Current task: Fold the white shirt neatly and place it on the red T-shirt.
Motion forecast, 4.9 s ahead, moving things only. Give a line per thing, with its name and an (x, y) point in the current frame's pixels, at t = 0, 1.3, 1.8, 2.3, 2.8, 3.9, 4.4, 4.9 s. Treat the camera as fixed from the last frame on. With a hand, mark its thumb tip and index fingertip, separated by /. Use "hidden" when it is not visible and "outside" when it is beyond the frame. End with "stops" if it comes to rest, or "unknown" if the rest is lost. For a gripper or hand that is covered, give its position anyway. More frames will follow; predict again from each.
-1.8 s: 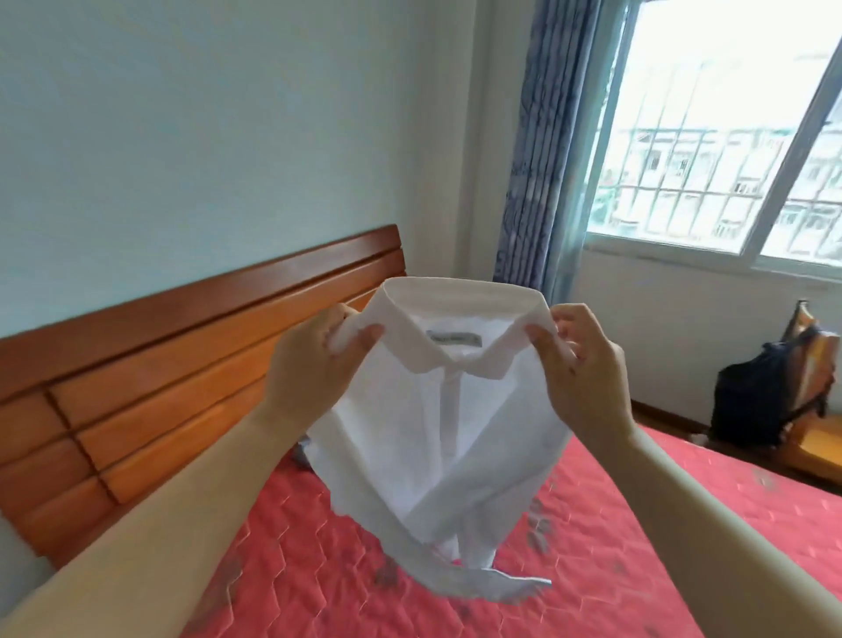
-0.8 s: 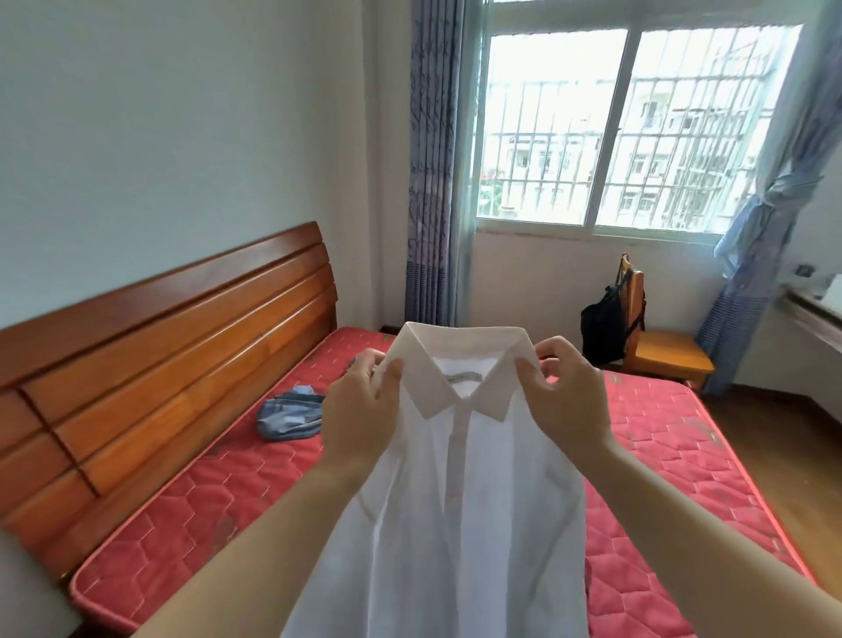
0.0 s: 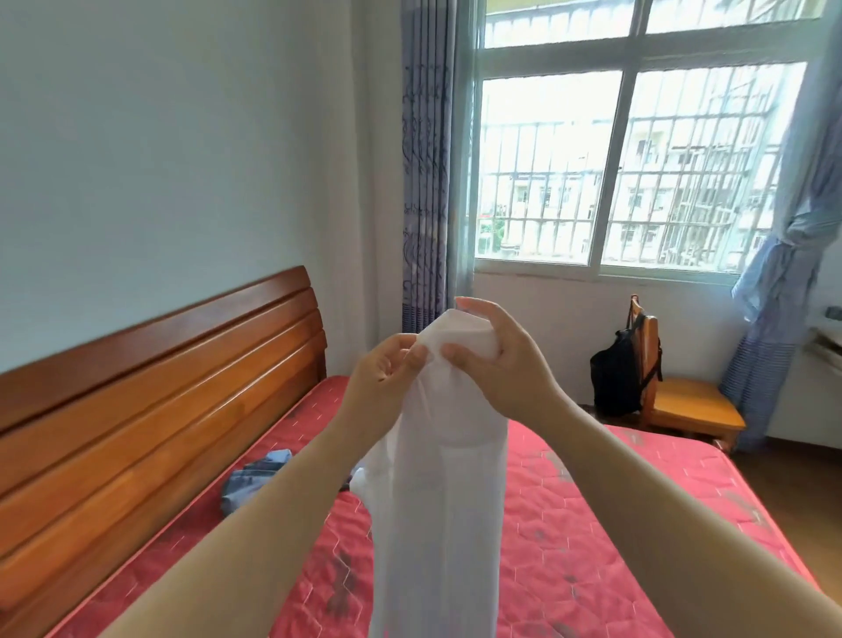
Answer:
white shirt: (438, 487) (449, 448) (493, 466) (505, 469) (513, 470) (312, 533) (305, 589) (369, 528)
left hand: (424, 346)/(437, 348) (425, 414)/(421, 426) (428, 432)/(425, 431) (444, 476)/(445, 458) (423, 442)/(413, 455) (185, 516)/(187, 526) (194, 536)/(196, 546) (312, 476)/(311, 462)
right hand: (441, 347)/(452, 298) (476, 310)/(489, 295) (550, 326)/(571, 313) (539, 328)/(558, 313) (578, 346)/(601, 333) (396, 373)/(426, 359) (427, 467)/(448, 456) (426, 442)/(449, 430)

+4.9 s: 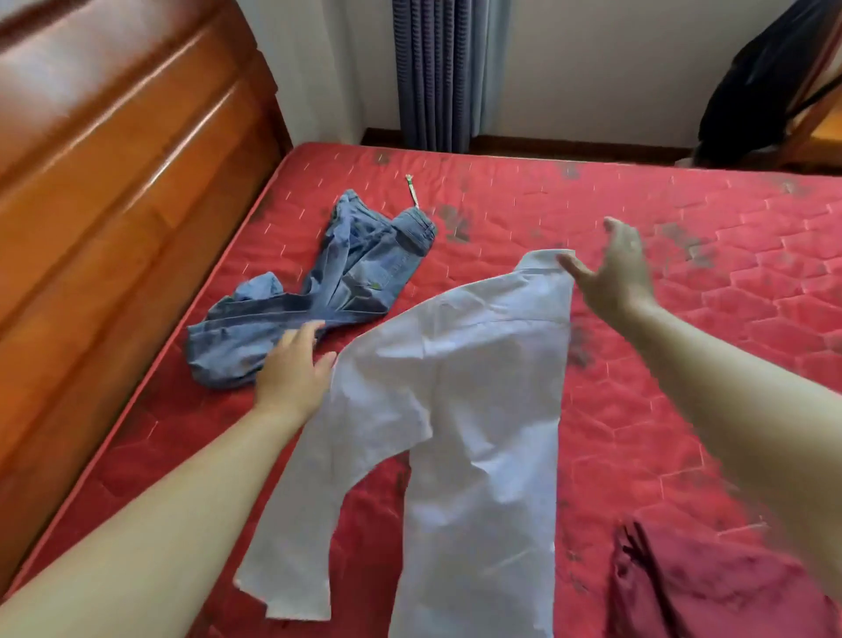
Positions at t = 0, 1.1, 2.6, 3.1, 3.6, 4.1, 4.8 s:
white shirt: (460, 421) (453, 482) (441, 440) (434, 439) (437, 441) (411, 439) (397, 423)
left hand: (330, 353)/(320, 323) (400, 580)/(395, 525) (297, 502)/(287, 479) (289, 497)/(284, 488) (305, 512)/(297, 496) (268, 473)/(269, 476) (259, 491)/(259, 457)
right hand: (559, 256)/(603, 224) outside/(548, 621) (343, 488)/(349, 462) (330, 499)/(349, 463) (335, 503)/(351, 471) (339, 507)/(353, 474) (311, 500)/(308, 495)

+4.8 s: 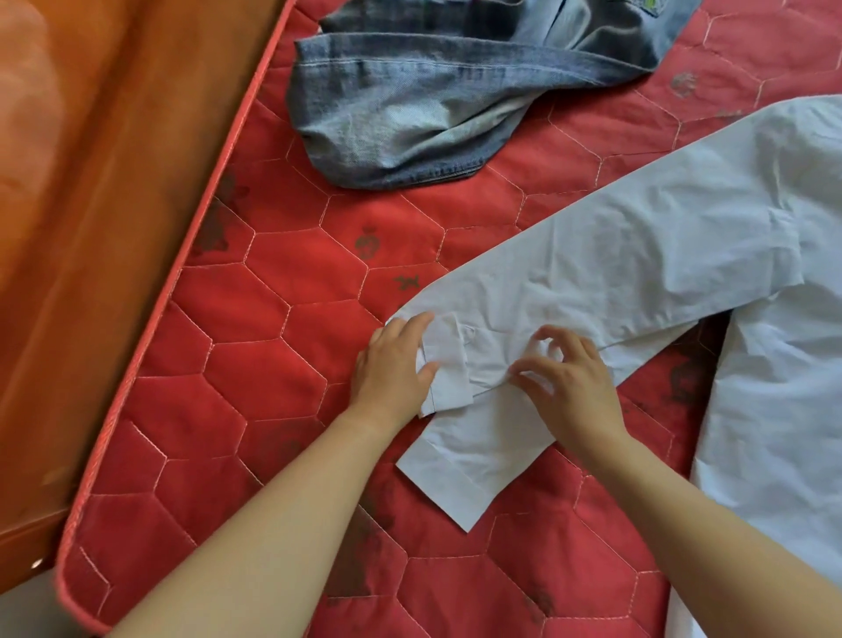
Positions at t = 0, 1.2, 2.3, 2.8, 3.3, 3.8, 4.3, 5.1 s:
white shirt: (743, 283) (743, 292) (817, 322) (836, 269) outside (822, 320) outside outside
left hand: (437, 360)/(431, 307) (415, 398)/(379, 344) (554, 341)/(517, 317) (549, 208)/(550, 156) (615, 274)/(613, 239) (493, 267)/(475, 277) outside outside
right hand: (517, 383)/(514, 375) (522, 383)/(518, 380) (700, 360)/(718, 321) (768, 291)/(787, 247) (746, 298)/(782, 247) (715, 391)/(754, 357) outside outside

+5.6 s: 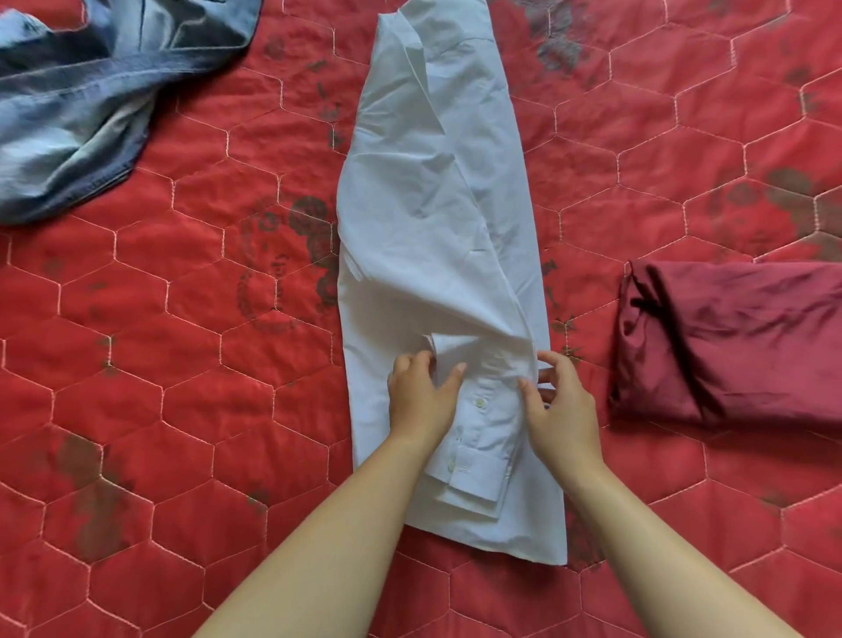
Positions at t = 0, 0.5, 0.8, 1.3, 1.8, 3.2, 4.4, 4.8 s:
white shirt: (441, 283) (438, 288) (441, 287) (432, 277) (441, 255) (441, 301) (439, 160) (427, 278)
left hand: (459, 363)/(441, 369) (408, 414)/(390, 395) (426, 380)/(403, 344) (387, 223)/(370, 187) (406, 237)/(393, 189) (389, 436)/(366, 379) (381, 223)/(366, 173) (358, 363)/(349, 309)
right hand: (522, 378)/(530, 357) (494, 417)/(518, 387) (502, 444)/(525, 408) (456, 225)/(473, 206) (477, 249)/(503, 224) (516, 467)/(557, 418) (494, 210)/(519, 173) (481, 361)/(497, 320)

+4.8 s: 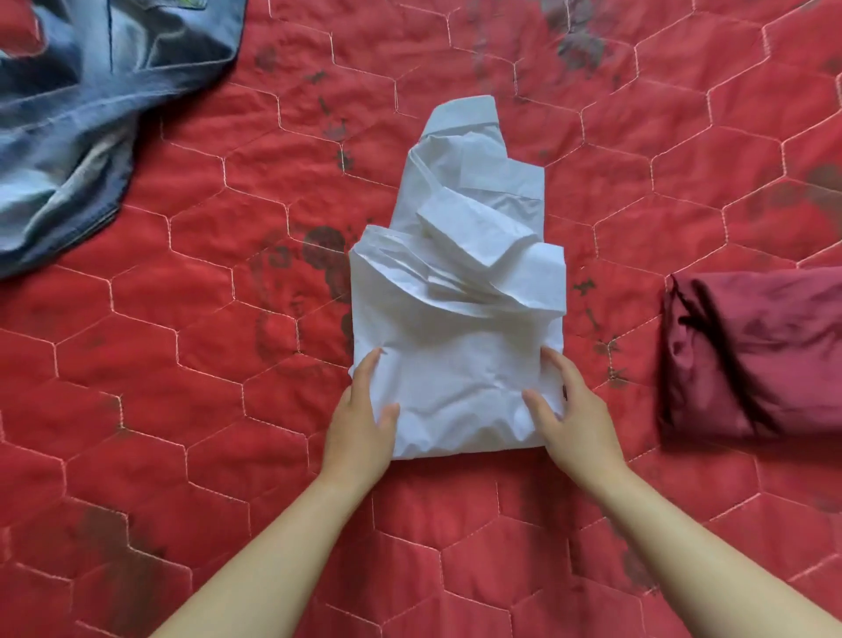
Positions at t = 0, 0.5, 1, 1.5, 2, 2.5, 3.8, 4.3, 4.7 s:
white shirt: (460, 309) (471, 339) (463, 329) (464, 279) (462, 304) (455, 306) (470, 391) (481, 403) (633, 391)
left hand: (395, 405)/(380, 348) (441, 264)/(424, 229) (395, 263)/(389, 246) (378, 175)/(374, 161) (449, 269)/(448, 227) (436, 375)/(435, 331) (430, 345)/(363, 303) (452, 376)/(413, 338) (564, 356)/(530, 316)
right hand: (527, 394)/(539, 348) (542, 257)/(578, 225) (527, 229)/(540, 231) (544, 161)/(586, 134) (471, 232)/(470, 188) (493, 360)/(495, 324) (524, 327)/(551, 283) (531, 369)/(562, 334) (658, 352)/(678, 318)

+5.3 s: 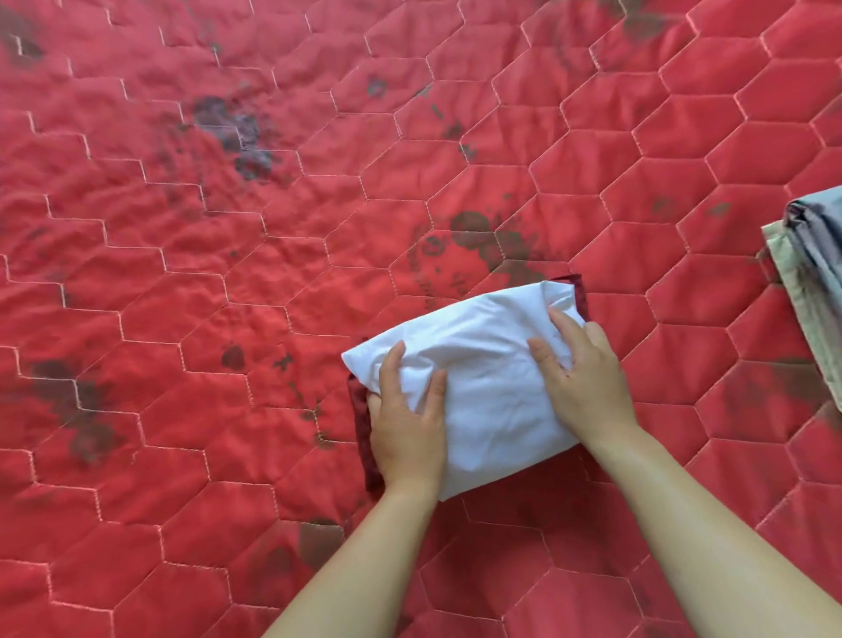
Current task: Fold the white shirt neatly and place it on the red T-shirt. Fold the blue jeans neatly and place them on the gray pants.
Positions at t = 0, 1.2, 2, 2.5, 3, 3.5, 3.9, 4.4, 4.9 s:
white shirt: (480, 384) (565, 355) stops
left hand: (446, 372)/(411, 341) (248, 413)/(233, 357) outside outside outside outside outside outside outside
right hand: (532, 341)/(547, 309) (305, 402)/(328, 350) outside outside outside (44, 523)/(50, 479) (65, 431)/(78, 384) (112, 400)/(139, 361) (101, 468)/(110, 470)

